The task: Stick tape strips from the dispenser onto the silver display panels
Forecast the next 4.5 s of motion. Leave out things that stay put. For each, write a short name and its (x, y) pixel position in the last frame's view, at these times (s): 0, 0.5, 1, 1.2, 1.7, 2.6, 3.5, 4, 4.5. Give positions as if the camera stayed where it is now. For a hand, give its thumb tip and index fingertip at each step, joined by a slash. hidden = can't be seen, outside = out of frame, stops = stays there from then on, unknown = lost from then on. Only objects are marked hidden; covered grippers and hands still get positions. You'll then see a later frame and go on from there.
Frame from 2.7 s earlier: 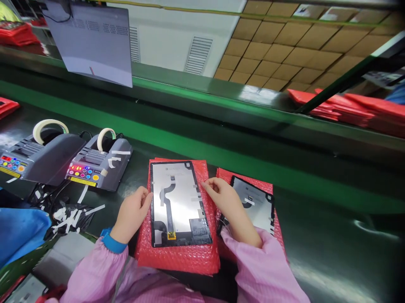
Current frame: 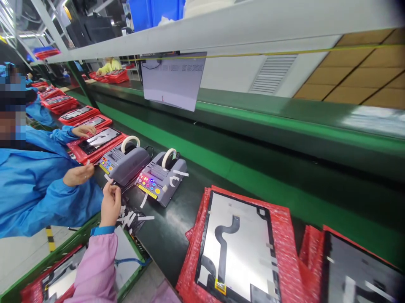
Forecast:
white tape strip: (108, 178) (84, 171) (199, 228) (222, 244) (217, 244) (215, 237) (343, 293) stops
white tape strip: hidden hidden hidden hidden hidden (209, 217) (228, 217) (229, 221) (371, 289)
left hand: (120, 190)/(112, 181) (100, 172)/(92, 172) (183, 227)/(203, 237) (203, 239)/(228, 253) (198, 239)/(224, 247) (192, 234)/(217, 238) (212, 235)/(232, 229) (226, 238)/(239, 230) (219, 231)/(229, 229)

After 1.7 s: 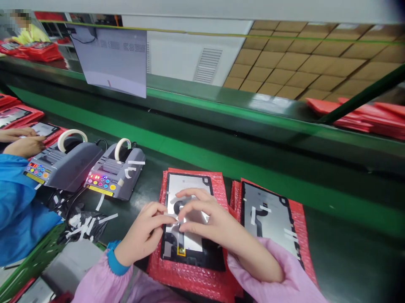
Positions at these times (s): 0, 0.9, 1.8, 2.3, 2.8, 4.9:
silver display panel on red bubble bag: (191, 219) (191, 219) (191, 219) (191, 219) (191, 219) (288, 250)
white tape strip: (177, 221) (177, 215) (250, 219) stops
white tape strip: hidden (169, 200) (183, 194) (184, 197) (261, 211) (261, 211)
left hand: (158, 223)/(178, 222) (155, 220)/(175, 216) (170, 215)/(184, 204) (182, 212)/(191, 202) (175, 209)/(184, 204) (124, 212)/(125, 211)
right hand: (177, 225)/(179, 221) (175, 209)/(178, 211) (191, 188)/(194, 195) (190, 190)/(194, 199) (210, 192)/(215, 197) (293, 223)/(304, 230)

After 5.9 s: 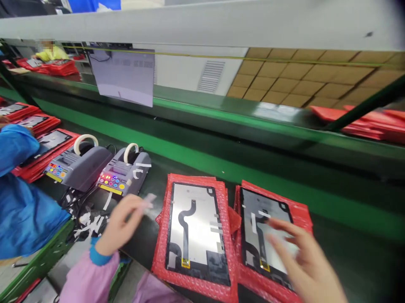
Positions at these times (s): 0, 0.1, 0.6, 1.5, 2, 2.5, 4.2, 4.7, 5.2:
silver display panel on red bubble bag: (196, 231) (196, 231) (196, 231) (196, 231) (196, 231) (196, 231) hidden (275, 238) (275, 238)
white tape strip: (148, 202) (175, 220) (180, 219) (258, 227) stops
white tape strip: hidden hidden (159, 201) (173, 214) (197, 202) (191, 209) (272, 220) stops
white tape strip: hidden hidden hidden hidden hidden hidden hidden (55, 190) (76, 189)
left hand: (133, 206)/(135, 203) (163, 224)/(175, 225) (166, 226)/(173, 215) (170, 234)/(179, 231) (178, 221)/(183, 209) (185, 213)/(191, 206) (127, 211)/(132, 215) (61, 192)/(60, 201) (89, 194)/(77, 201)

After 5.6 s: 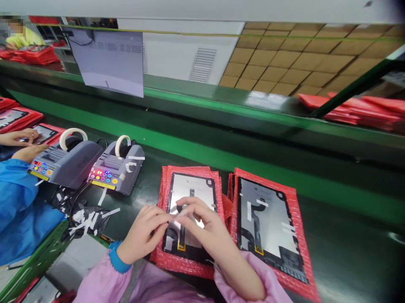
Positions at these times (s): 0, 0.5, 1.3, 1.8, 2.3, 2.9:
white tape strip: (175, 218) (180, 206) stops
white tape strip: hidden (163, 200) (172, 205) (195, 194) (190, 196) (270, 204)
left hand: (165, 223)/(175, 218) (168, 222)/(177, 215) (168, 220)/(174, 219) (180, 207)/(187, 201) (186, 202)/(191, 195) (161, 198)/(159, 202)
right hand: (180, 214)/(181, 218) (181, 205)/(181, 209) (181, 196)/(181, 196) (201, 190)/(202, 198) (194, 191)/(196, 198) (227, 201)/(229, 209)

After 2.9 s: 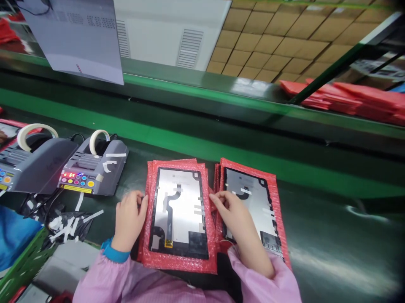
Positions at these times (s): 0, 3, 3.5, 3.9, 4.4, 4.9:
silver display panel on red bubble bag: (179, 212) (260, 214) stops
white tape strip: hidden outside outside (97, 209) (181, 204) (162, 207)
left hand: (145, 198)/(145, 202) outside outside (97, 211)/(102, 207) (148, 216)/(164, 204) (149, 216)/(160, 211)

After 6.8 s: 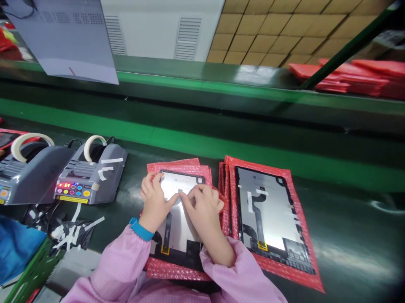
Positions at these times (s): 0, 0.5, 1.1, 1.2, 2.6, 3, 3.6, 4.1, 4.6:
silver display panel on red bubble bag: (178, 221) (178, 221) (178, 221) (178, 219) (276, 214) (272, 216) stops
white tape strip: (179, 196) (268, 191) stops
white tape strip: (161, 177) (129, 203) (110, 218) (105, 222) (171, 217) (190, 224) (163, 206) (163, 206) hidden
white tape strip: (77, 212) (77, 212) (75, 211) (95, 211) hidden hidden (148, 204) (164, 199) (175, 191)
left hand: (177, 193)/(164, 176) (125, 212)/(121, 206) (75, 217)/(81, 224) (96, 224)/(101, 218) (158, 225)/(176, 229) (167, 234)/(191, 235) (140, 222)/(149, 206) (155, 220)/(152, 202) (156, 205)/(171, 193)
right hand: (183, 191)/(188, 202) (185, 197)/(187, 196) (198, 207)/(199, 204) (209, 210)/(210, 215) (313, 208)/(327, 199) (191, 230)/(189, 224) (187, 189)/(188, 183) (169, 207)/(180, 182) (183, 187)/(197, 175)

